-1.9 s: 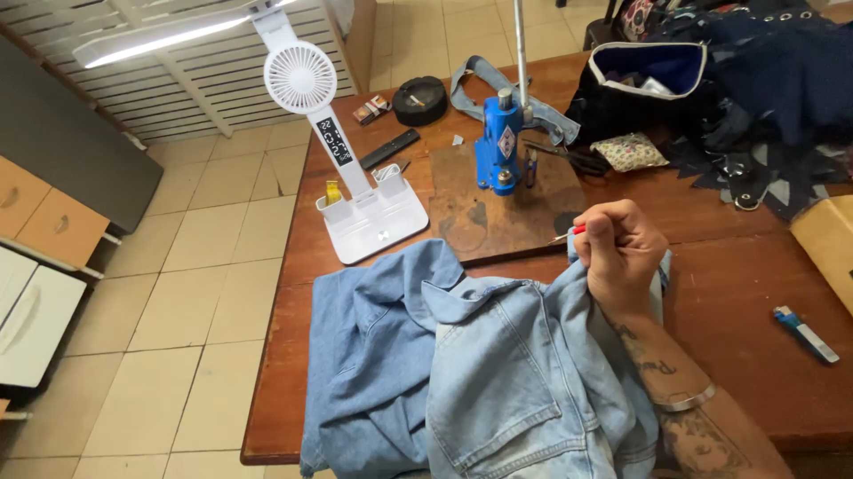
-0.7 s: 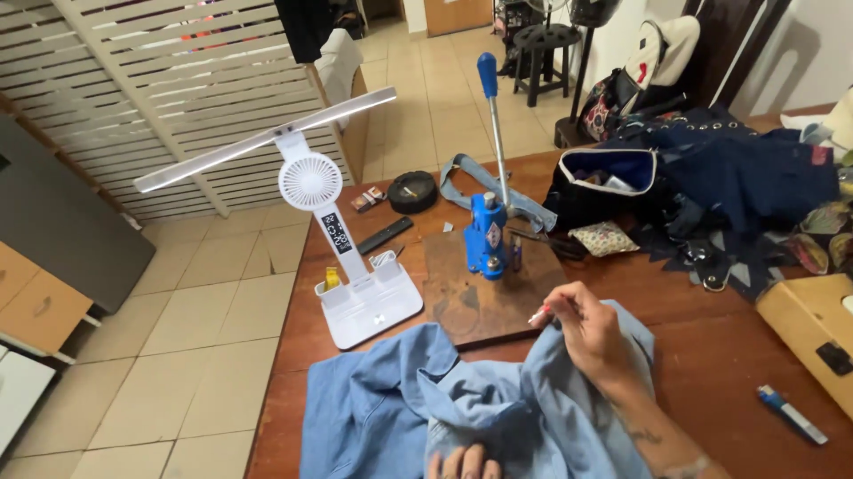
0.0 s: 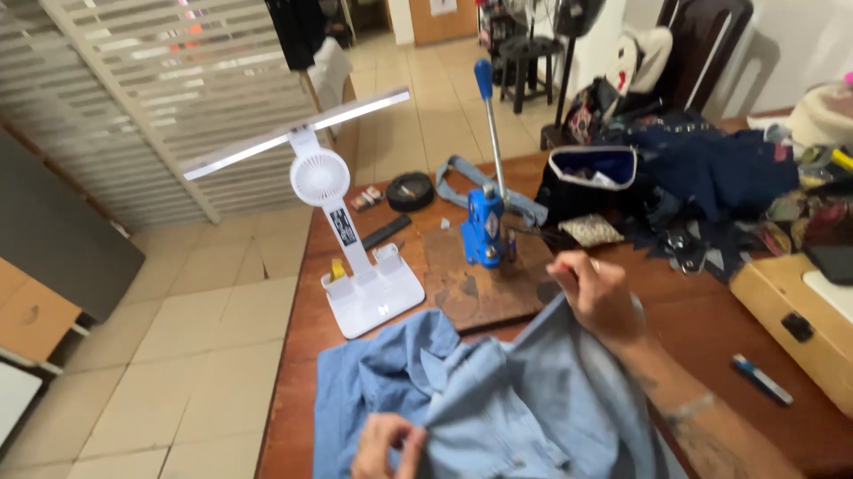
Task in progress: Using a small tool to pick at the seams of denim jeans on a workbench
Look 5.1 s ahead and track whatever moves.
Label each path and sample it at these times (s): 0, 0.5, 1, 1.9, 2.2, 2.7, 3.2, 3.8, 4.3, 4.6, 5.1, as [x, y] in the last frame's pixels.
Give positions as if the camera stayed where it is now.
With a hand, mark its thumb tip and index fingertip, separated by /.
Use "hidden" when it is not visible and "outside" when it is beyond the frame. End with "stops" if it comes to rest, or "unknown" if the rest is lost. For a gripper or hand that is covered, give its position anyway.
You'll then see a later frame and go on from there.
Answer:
light blue denim jeans: [533, 399] [518, 416] [525, 402] [525, 371] [523, 375] [524, 373] [525, 373] [530, 374] [523, 370] stops
red seam ripper: [561, 269] [493, 284] [483, 337] [527, 343] [527, 345] [520, 344] [517, 347] [530, 341] [525, 350] stops
left hand: [420, 433]/[411, 435] [452, 378]/[446, 342] [478, 361]/[472, 363] [498, 347]/[490, 369] [499, 348]/[488, 370] [495, 350]/[488, 369] stops
right hand: [551, 273]/[558, 268] [482, 288]/[488, 288] [487, 313]/[489, 331] [529, 344]/[532, 341] [523, 345]/[528, 341] [520, 345]/[524, 342] [515, 349]/[520, 344] [532, 342]/[534, 339] [530, 355]/[530, 345] stops

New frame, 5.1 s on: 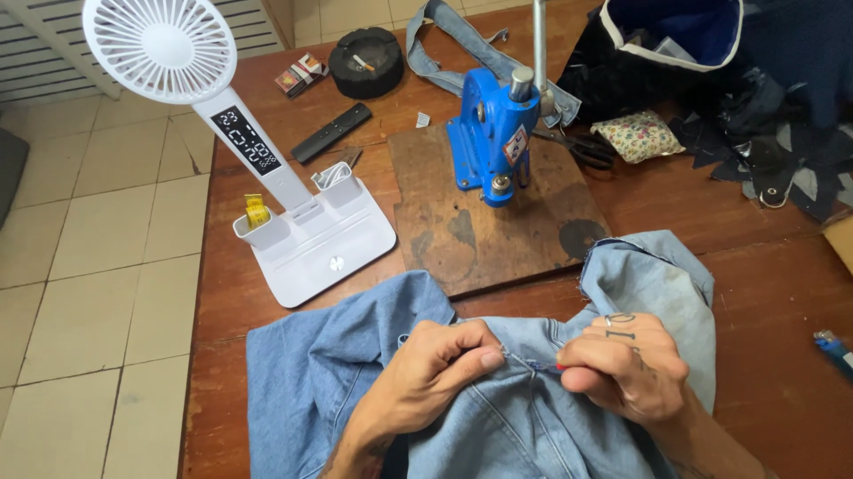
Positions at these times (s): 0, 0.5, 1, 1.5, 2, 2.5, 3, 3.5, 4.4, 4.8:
light blue denim jeans: [553, 392] [552, 390] [556, 396] [568, 399] [581, 395] [562, 396] [564, 399] [562, 400] [560, 401] [568, 392]
red seam ripper: [558, 367] [558, 364] [526, 377] [576, 346] [590, 342] [554, 368] [556, 365] [572, 361] [563, 363] [590, 389]
left hand: [501, 353]/[488, 374] [499, 353]/[488, 374] [504, 374]/[499, 395] [532, 363]/[524, 320] [557, 389]/[555, 378] [525, 376]/[513, 379] [523, 377]/[514, 380] [522, 382]/[508, 385] [517, 389]/[505, 389] [532, 386]/[512, 378]
right hand: [569, 378]/[566, 352] [565, 377]/[561, 351] [522, 383]/[536, 365] [591, 356]/[589, 331] [607, 344]/[595, 330] [563, 368]/[562, 355] [560, 373]/[560, 357] [591, 367]/[580, 350] [571, 381]/[568, 353] [608, 412]/[598, 373]

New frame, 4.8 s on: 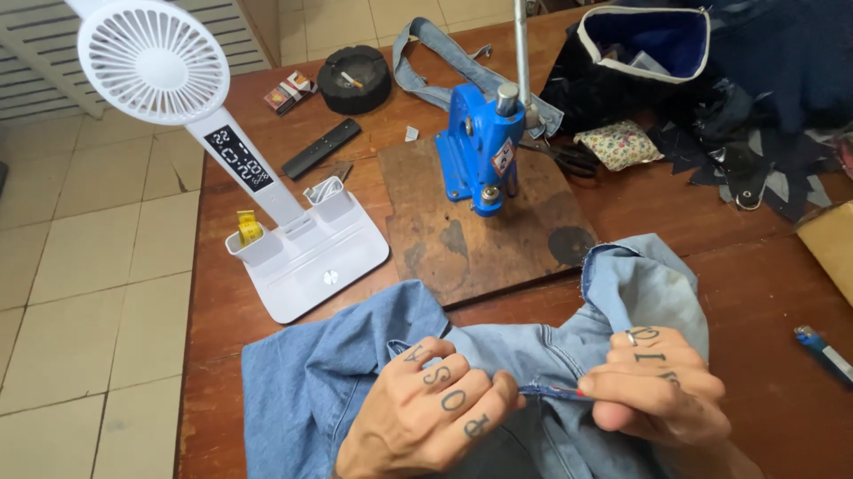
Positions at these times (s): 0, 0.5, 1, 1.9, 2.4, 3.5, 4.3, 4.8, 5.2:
light blue denim jeans: [560, 397] [554, 400] [553, 399] [564, 396] [576, 395] [563, 408] [555, 410] [565, 375] [569, 397]
red seam ripper: [581, 392] [562, 384] [559, 388] [586, 353] [631, 314] [572, 385] [557, 386] hidden hidden
left hand: [525, 391]/[505, 385] [522, 384]/[491, 385] [520, 394]/[490, 392] [535, 390]/[514, 354] [531, 377]/[524, 376] [530, 374]/[506, 402] [526, 363]/[488, 396] [508, 360]/[490, 395] [521, 361]/[512, 354]
right hand: [600, 414]/[589, 376] [575, 410]/[567, 373] [554, 414]/[565, 386] [603, 373]/[598, 342] [642, 326]/[636, 308] [586, 394]/[570, 377] [566, 396]/[559, 377] [513, 387]/[527, 374] [551, 351]/[550, 323]

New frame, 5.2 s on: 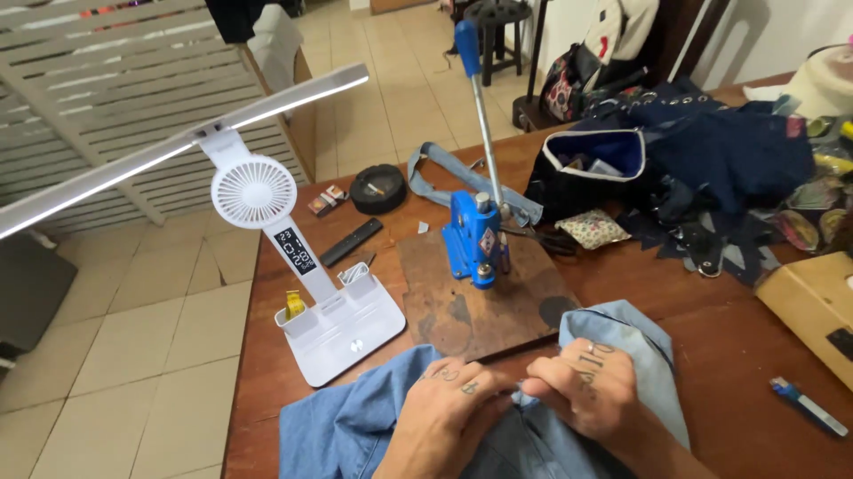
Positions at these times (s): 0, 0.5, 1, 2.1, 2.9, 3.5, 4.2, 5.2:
light blue denim jeans: [553, 426] outside [580, 462] [548, 430] stops
red seam ripper: hidden hidden hidden [546, 391] [541, 398] [529, 406] [542, 406] [531, 388]
left hand: [513, 398]/[507, 395] [555, 374]/[531, 386] [522, 377]/[518, 386] [517, 404]/[517, 417] [518, 414]/[513, 422] [513, 417]/[508, 422] [505, 410]/[501, 421] [503, 412]/[503, 429]
right hand: [532, 384]/[531, 364] [576, 325]/[581, 304] [517, 327]/[513, 327] [555, 388]/[546, 383] [546, 392]/[544, 391] [530, 415]/[531, 398] [561, 406]/[549, 398] [532, 385]/[529, 379]

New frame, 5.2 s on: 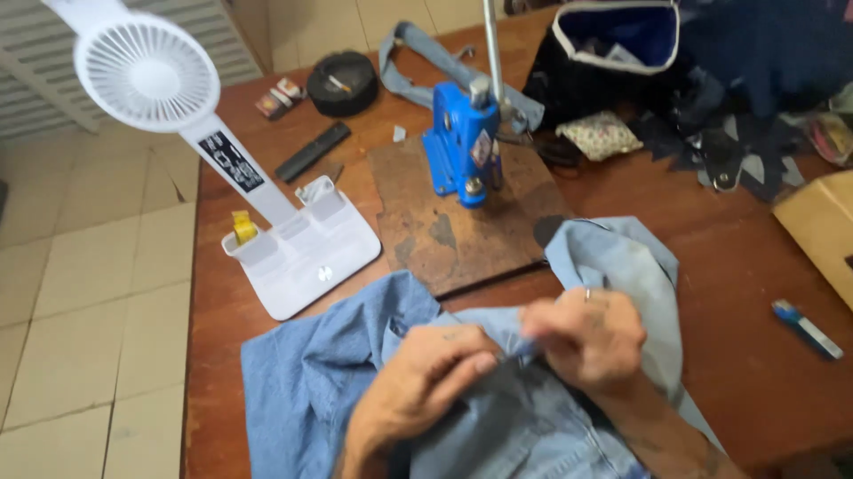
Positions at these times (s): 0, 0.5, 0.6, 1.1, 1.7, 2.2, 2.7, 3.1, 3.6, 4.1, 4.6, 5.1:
light blue denim jeans: [544, 383] [539, 383] [538, 383] [536, 384] [536, 384] [537, 381] [538, 382] [536, 379] [559, 405] [574, 444] [585, 465] [569, 452]
red seam ripper: [530, 333] [539, 347] [546, 320] [541, 355] [538, 349] [526, 347] [526, 349] [541, 311] [573, 318] [592, 358] [597, 365] [598, 323]
left hand: [496, 359]/[495, 374] [487, 346]/[474, 368] [489, 347]/[474, 370] [486, 348]/[468, 371] [488, 349]/[470, 372] [486, 351]/[474, 374] [480, 341]/[467, 370] [483, 348]/[482, 354] [556, 386]/[529, 381] [568, 409]/[555, 414] [408, 369]/[428, 384] outside/[221, 463]
right hand: [533, 332]/[528, 322] [557, 341]/[548, 334] [562, 315]/[555, 316] [560, 351]/[545, 344] [553, 343]/[544, 338] [537, 348]/[534, 330] [533, 356]/[531, 333] [561, 311]/[553, 301] [596, 346]/[587, 318] [621, 400]/[609, 363] [632, 396]/[606, 353] [625, 343]/[604, 314]

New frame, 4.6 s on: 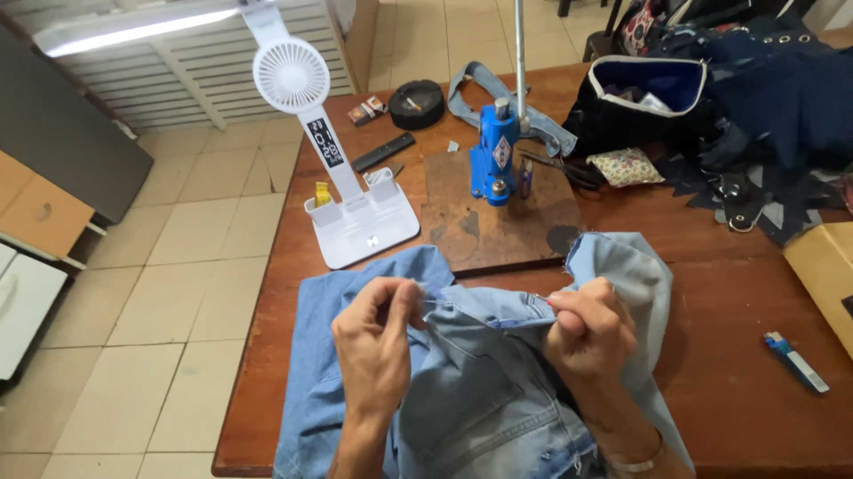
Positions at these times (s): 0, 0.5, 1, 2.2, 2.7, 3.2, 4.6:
light blue denim jeans: [526, 373] [522, 372] [527, 383] [521, 385] [529, 386] [487, 379] [518, 388]
red seam ripper: [548, 301] [559, 278] [540, 257] hidden hidden hidden hidden
left hand: [412, 283]/[425, 300] [263, 365]/[270, 354] [501, 464]/[502, 452] [431, 465]/[459, 431] [431, 441]/[391, 389] [326, 374]/[339, 346] [510, 389]/[473, 327]
right hand: [566, 320]/[560, 298] [574, 290]/[568, 275] [548, 263]/[543, 252] outside outside [675, 375]/[658, 358] [502, 353]/[501, 307]

